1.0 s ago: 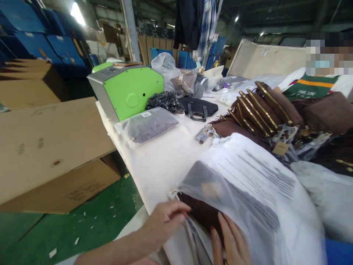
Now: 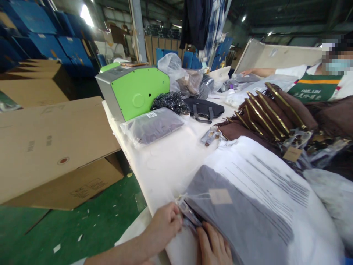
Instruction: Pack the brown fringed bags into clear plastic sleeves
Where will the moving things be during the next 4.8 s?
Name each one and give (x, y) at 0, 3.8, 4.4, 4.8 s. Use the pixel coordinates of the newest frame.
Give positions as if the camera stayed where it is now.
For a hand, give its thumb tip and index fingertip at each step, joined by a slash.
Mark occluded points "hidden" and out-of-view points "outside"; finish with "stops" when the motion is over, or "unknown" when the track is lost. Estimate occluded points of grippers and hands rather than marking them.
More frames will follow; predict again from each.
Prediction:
brown bag with paper tag: (237, 216) hidden (259, 195) (255, 189)
clear plastic sleeve: (240, 212) hidden (239, 203) (232, 207)

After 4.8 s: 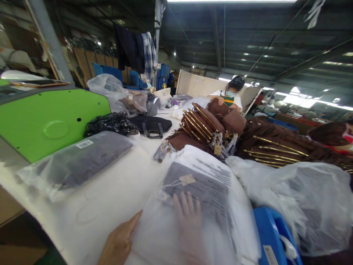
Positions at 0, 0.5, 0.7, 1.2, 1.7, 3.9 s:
clear plastic sleeve: (186, 219) (185, 240) (187, 240) (187, 240) (189, 243) (186, 233)
left hand: (121, 242)/(139, 214) (123, 235)/(137, 211) (122, 238)/(141, 221) (127, 231)/(149, 237) (131, 220)/(153, 225) (146, 221)/(141, 218)

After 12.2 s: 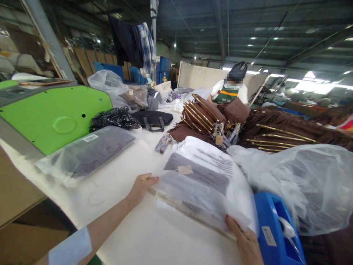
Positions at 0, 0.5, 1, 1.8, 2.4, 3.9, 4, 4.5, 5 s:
clear plastic sleeve: (195, 194) (194, 192) (194, 190) (195, 189) (193, 189) (189, 183) (188, 183) (188, 183) (190, 185)
strip of clear tape: hidden hidden hidden hidden hidden (304, 255) (305, 261) outside (267, 241)
left hand: (159, 177)/(159, 182) (160, 173)/(155, 180) (162, 172)/(159, 176) (189, 188)/(185, 183) (198, 190)/(202, 189) stops

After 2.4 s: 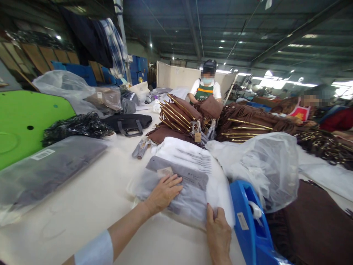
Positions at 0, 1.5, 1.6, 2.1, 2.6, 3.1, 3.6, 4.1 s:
clear plastic sleeve: (173, 191) (169, 186) (167, 187) (167, 186) (170, 188) (173, 191) (175, 191) (173, 187)
strip of clear tape: hidden (268, 232) (268, 237) outside (237, 229) (190, 186) (183, 186) hidden
left hand: (178, 192)/(182, 189) (178, 192)/(182, 189) (178, 192)/(182, 189) (179, 191)/(182, 187) (178, 191)/(182, 189) (179, 191)/(182, 189) (178, 191)/(182, 188) (140, 173)/(137, 183)
right hand: (210, 207)/(211, 212) (279, 245)/(280, 260) (278, 246)/(280, 259) outside (228, 232)/(228, 235) (197, 187)/(197, 186) (174, 206)/(183, 190) (178, 207)/(182, 192)

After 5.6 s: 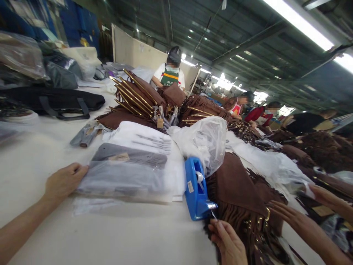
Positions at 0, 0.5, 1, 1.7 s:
brown bag with paper tag: (126, 169) (125, 170) (122, 169) (113, 168)
strip of clear tape: (213, 215) (208, 220) (111, 173) (106, 160)
left hand: (85, 165)/(81, 177) (86, 165)/(82, 176) (87, 169)/(87, 175) (87, 170)/(91, 173)
right hand: (219, 223)/(215, 224) (208, 224)/(209, 230) (109, 173)/(118, 180) (111, 156)/(116, 156)

